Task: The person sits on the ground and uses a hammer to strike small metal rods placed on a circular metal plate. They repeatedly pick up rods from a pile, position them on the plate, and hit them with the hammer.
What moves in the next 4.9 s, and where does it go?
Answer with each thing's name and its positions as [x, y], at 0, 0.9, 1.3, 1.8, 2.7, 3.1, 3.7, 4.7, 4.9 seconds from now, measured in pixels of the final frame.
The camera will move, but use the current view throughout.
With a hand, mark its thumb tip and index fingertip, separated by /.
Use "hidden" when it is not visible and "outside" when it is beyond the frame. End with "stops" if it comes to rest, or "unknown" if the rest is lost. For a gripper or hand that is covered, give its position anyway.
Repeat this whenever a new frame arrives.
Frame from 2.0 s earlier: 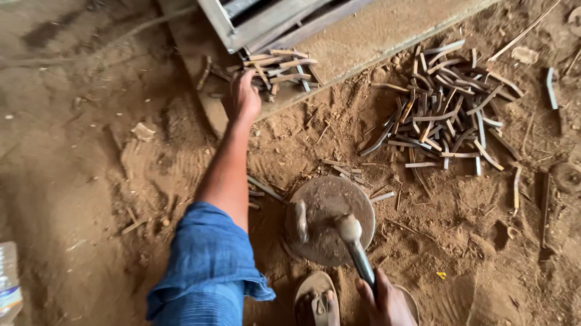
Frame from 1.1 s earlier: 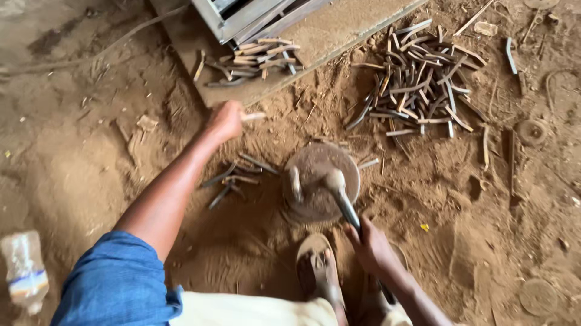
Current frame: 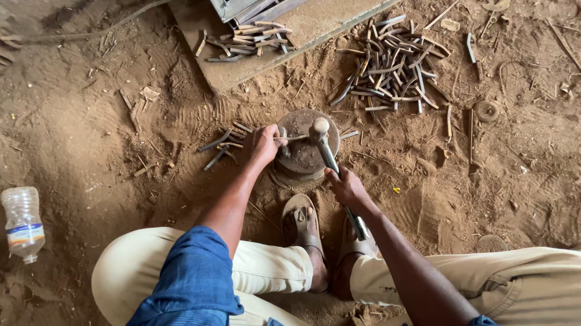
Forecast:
metal-handled hammer: [330, 163] [360, 114] [321, 150] [326, 164] [355, 142] [345, 168] [353, 158] [342, 166] [350, 145]
short bent metal rod: [290, 138] [295, 138] [293, 137] [291, 135] [317, 161] [320, 168] [321, 162] [319, 167] [322, 163]
left hand: [278, 134]/[277, 140] [285, 132]/[280, 136] [282, 133]/[277, 138] [281, 132]/[276, 141] [306, 161]/[306, 169] [316, 173]/[313, 181] [317, 170]/[320, 181] [318, 175]/[317, 182] [319, 176]/[315, 183]
right hand: [328, 169]/[330, 181] [345, 147]/[339, 151] [321, 165]/[325, 174] [324, 174]/[328, 181] [352, 159]/[350, 166] [345, 177]/[350, 186] [353, 167]/[355, 178] [344, 177]/[352, 186] [349, 168]/[353, 171]

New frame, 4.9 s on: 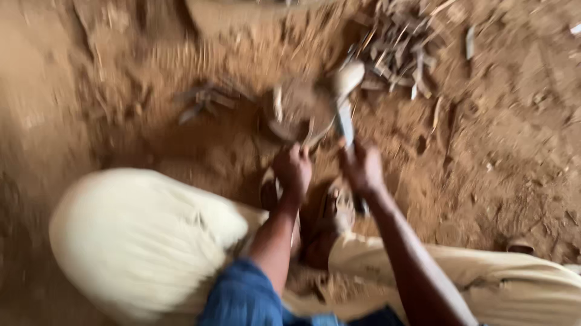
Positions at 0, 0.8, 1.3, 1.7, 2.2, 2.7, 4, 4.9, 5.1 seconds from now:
metal-handled hammer: [344, 120] [334, 128] [332, 128] [330, 130] [318, 123] [405, 92] [331, 120] [323, 129] [323, 127]
short bent metal rod: [308, 134] [297, 135] [286, 127] [278, 104] [281, 107] [283, 109] [280, 105] [269, 91] [253, 92]
left hand: [303, 147]/[298, 154] [301, 144]/[307, 158] [278, 122]/[274, 128] [271, 97]/[265, 105] [272, 92]/[266, 101] [275, 95]/[266, 103] [273, 93]/[266, 101] [259, 91]/[256, 92] [240, 91]/[238, 92]
right hand: [339, 143]/[342, 147] [332, 143]/[337, 150] [330, 140]/[331, 149] [329, 140]/[328, 148] [317, 142]/[312, 149] [365, 127]/[354, 127] [326, 137]/[322, 148] [319, 139]/[324, 147] [318, 136]/[326, 142]

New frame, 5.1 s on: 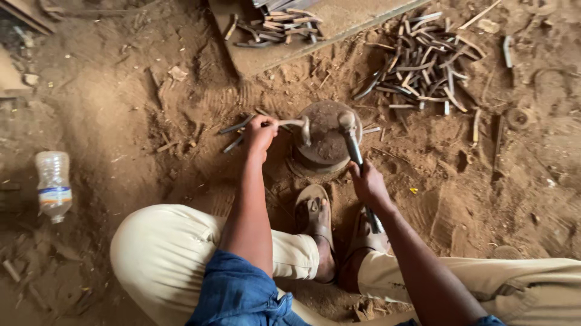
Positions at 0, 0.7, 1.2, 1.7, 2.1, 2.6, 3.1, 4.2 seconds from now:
metal-handled hammer: [353, 149] [352, 156] [353, 194] [352, 196] [350, 170] [359, 158] [359, 147] [356, 146]
short bent metal rod: [287, 122] hidden hidden [260, 148] stops
short bent metal rod: hidden hidden hidden hidden [301, 132] [305, 137] [315, 136] [311, 134]
left hand: [274, 122]/[273, 123] [256, 83]/[254, 84] [285, 52]/[281, 38] [289, 53]/[290, 45] [293, 114]/[290, 120] [303, 138]/[294, 142] [313, 130]/[302, 141] [309, 132]/[300, 143]
right hand: [348, 159]/[357, 164] [349, 170]/[359, 178] [351, 210]/[358, 209] [350, 211]/[358, 210] [347, 183]/[354, 188] [354, 181]/[357, 185] [351, 173]/[355, 167] [355, 168]/[355, 177]

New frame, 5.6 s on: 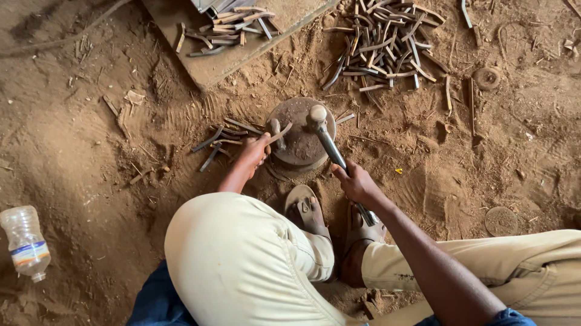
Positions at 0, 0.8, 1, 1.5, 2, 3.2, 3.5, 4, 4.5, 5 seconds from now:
metal-handled hammer: [330, 149] [331, 151] [332, 152] [332, 151] [332, 152] [315, 149] [356, 114] [347, 141] [338, 147] [338, 150]
short bent metal rod: [279, 135] [284, 132] [282, 136] [282, 137] [284, 136] [276, 135] [290, 131] [286, 132] [257, 138] [215, 153]
left hand: [270, 128]/[270, 148] [275, 129]/[271, 140] [278, 134]/[273, 138] [271, 135]/[278, 151] [279, 138]/[275, 143] [280, 133]/[274, 140] [283, 132]/[277, 140] [280, 125]/[270, 134] [248, 150]/[251, 162] [212, 171]/[208, 173]
right hand: [334, 166]/[342, 176] [333, 169]/[338, 177] [333, 169]/[339, 178] [333, 169]/[339, 178] [334, 169]/[340, 178] [327, 159]/[333, 165] [345, 149]/[344, 151] [343, 162]/[348, 165] [338, 168]/[349, 174] [336, 169]/[348, 175]

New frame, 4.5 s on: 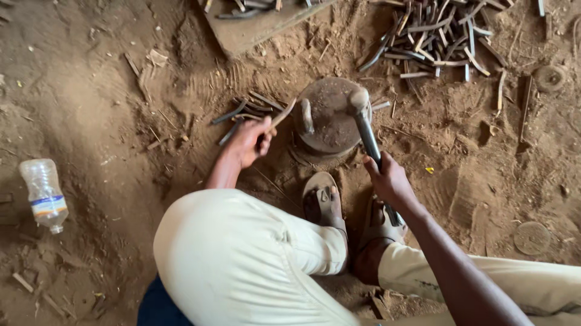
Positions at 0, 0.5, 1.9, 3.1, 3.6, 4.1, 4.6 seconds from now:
metal-handled hammer: [368, 136] [367, 139] [366, 185] [361, 128] [368, 129] [361, 111] [453, 72]
short bent metal rod: [281, 116] [236, 126] hidden [246, 116] stops
short bent metal rod: hidden hidden [277, 15] [310, 105] [319, 105] [323, 106] [323, 107]
left hand: [271, 128]/[272, 140] [231, 145]/[226, 147] [275, 22]/[271, 27] [294, 112]/[293, 113] [298, 110]/[298, 115] [308, 104]/[303, 105] [304, 108]/[304, 105]
right hand: [366, 158]/[375, 166] [363, 159]/[374, 166] [363, 207]/[375, 201] [357, 147]/[366, 154] [361, 149]/[367, 152] [352, 135]/[355, 140] [403, 122]/[400, 116]

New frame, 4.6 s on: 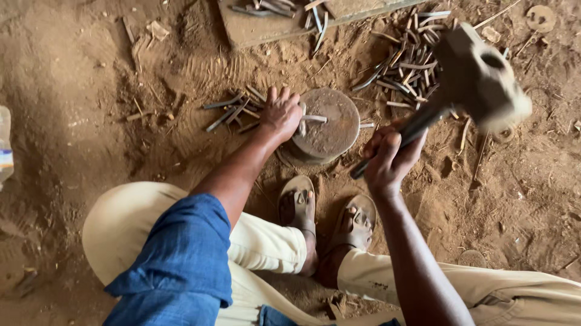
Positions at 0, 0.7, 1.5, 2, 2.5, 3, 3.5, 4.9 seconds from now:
metal-handled hammer: [436, 107] [400, 129] [343, 146] [348, 143] [364, 124] [367, 122] [348, 139] [337, 144]
short bent metal rod: [312, 118] [311, 118] [305, 114] [308, 113] [317, 139] [320, 140] [318, 138] [312, 139]
left hand: [294, 115]/[294, 112] [295, 116]/[289, 116] [286, 112]/[285, 118] [298, 113]/[291, 123] [306, 134]/[299, 117] [315, 158]/[313, 158] [311, 147]/[307, 154] [314, 142]/[309, 150]
right hand: [388, 141]/[386, 136] [360, 137]/[357, 140] [337, 159]/[344, 164] [342, 157]/[345, 165] [356, 147]/[358, 152] [360, 150]/[362, 152] [345, 159]/[349, 167] [338, 162]/[344, 166]

